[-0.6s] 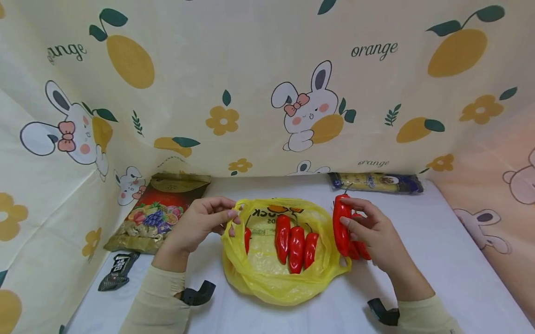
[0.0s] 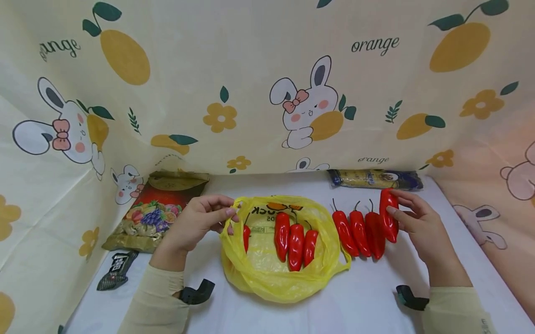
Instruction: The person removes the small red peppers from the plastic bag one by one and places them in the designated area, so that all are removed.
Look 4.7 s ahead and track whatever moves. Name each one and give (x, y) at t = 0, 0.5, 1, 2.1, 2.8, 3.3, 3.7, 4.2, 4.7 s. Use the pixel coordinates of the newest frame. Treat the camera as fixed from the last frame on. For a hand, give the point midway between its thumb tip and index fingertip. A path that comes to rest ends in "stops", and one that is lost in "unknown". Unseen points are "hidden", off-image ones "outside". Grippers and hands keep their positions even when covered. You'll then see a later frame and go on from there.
small red pepper: (389, 215) (399, 232) (394, 235) stops
right hand: (392, 196) (401, 216) (396, 222) (395, 222) (401, 218) (403, 218) (403, 218) (391, 200) (336, 207)

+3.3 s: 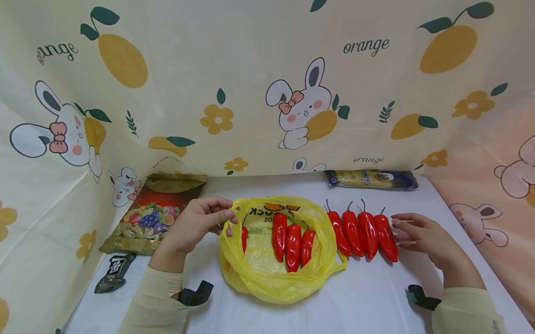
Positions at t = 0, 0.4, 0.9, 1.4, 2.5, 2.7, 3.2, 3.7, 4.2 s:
small red pepper: (245, 238) (245, 238) (245, 238) (245, 238) (245, 238) (244, 239) (247, 252) (252, 250) (262, 247)
right hand: (399, 218) (398, 217) (386, 199) (332, 207) (248, 234) (244, 239) (241, 241) (249, 239) (257, 238)

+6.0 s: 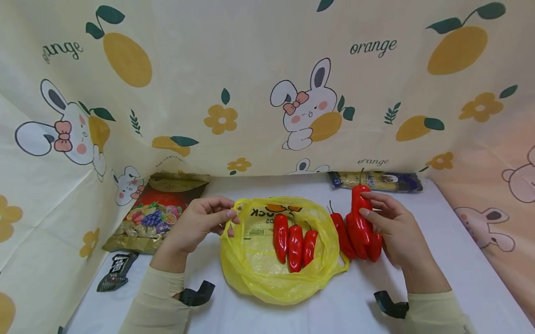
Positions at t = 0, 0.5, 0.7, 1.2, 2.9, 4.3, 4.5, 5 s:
small red pepper: (361, 215) (399, 215) (407, 222) (413, 239) (402, 241) stops
right hand: (366, 199) (401, 199) (409, 206) (415, 225) (419, 221) (348, 207) (331, 215) (297, 224)

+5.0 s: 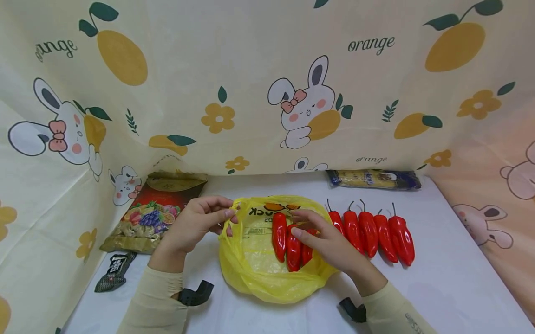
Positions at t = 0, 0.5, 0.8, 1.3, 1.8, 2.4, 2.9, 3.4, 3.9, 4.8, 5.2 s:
small red pepper: (279, 236) (277, 235) (275, 236) (269, 237) (265, 233) (276, 239) (304, 234) (338, 228) (370, 221) (421, 218) (423, 241)
right hand: (296, 222) (277, 229) (273, 236) (267, 240) (262, 233) (276, 234) (307, 227) (342, 214) (375, 202) (423, 203) (424, 224)

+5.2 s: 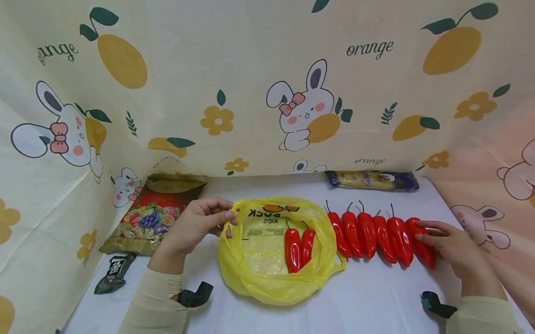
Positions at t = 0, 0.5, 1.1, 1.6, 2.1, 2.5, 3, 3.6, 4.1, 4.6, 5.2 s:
small red pepper: (293, 250) (293, 250) (293, 250) (293, 250) (293, 250) (293, 250) (293, 250) (290, 251) (276, 253) (272, 252) (279, 242)
right hand: (422, 225) (418, 228) (429, 218) (429, 193) (381, 191) (333, 212) (303, 229) (289, 237) (274, 253) (267, 250) (278, 233)

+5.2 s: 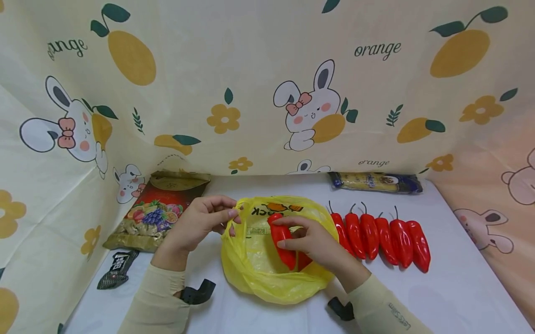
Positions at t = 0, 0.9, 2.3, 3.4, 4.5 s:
small red pepper: (283, 241) (259, 256) (282, 239) (338, 235) (425, 236)
right hand: (281, 232) (259, 256) (282, 232) (342, 222) (432, 217)

